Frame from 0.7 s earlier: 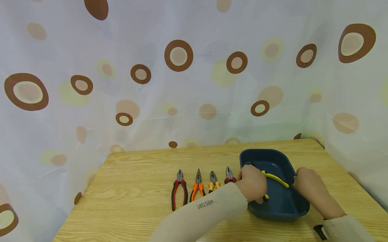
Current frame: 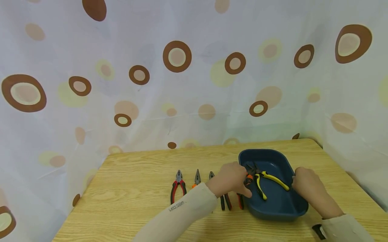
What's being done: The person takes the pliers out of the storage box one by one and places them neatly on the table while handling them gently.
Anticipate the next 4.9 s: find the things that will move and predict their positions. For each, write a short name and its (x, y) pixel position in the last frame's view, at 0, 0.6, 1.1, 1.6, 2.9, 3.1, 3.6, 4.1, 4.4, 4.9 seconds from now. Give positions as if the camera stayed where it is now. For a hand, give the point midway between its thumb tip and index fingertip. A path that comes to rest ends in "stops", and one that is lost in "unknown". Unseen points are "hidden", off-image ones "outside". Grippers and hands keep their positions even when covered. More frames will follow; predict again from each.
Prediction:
black and orange long-nose pliers: (249, 178) (243, 174) (223, 168) (186, 168) (161, 187) stops
left hand: (247, 189) (244, 185) (225, 178) (191, 177) (167, 194) stops

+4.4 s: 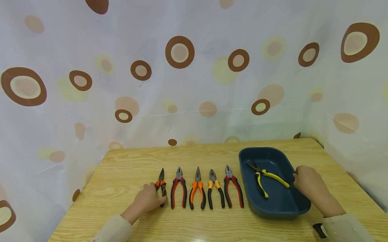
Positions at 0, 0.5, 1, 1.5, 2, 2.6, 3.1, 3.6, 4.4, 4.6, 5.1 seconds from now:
left hand: (166, 189) (166, 190) (168, 187) (195, 174) (236, 166) (263, 171) (277, 174) (283, 178) (283, 186) (279, 184) (273, 182)

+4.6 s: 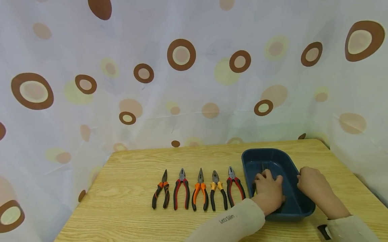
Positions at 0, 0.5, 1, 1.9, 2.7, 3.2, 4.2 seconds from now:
yellow and black long-nose pliers: (265, 181) (267, 181) (267, 182) (268, 182) (267, 175) (253, 172) (216, 169)
left hand: (283, 186) (277, 184) (276, 183) (277, 191) (272, 188) (258, 183) (222, 175)

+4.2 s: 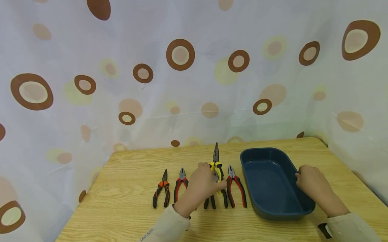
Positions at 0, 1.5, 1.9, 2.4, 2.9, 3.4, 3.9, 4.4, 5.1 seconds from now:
yellow and black long-nose pliers: (216, 168) (161, 175) (151, 178) (146, 181) (145, 184) (145, 186) stops
left hand: (222, 173) (168, 179) (159, 181) (154, 184) (153, 189) (154, 190) (154, 192) (154, 194) (149, 188)

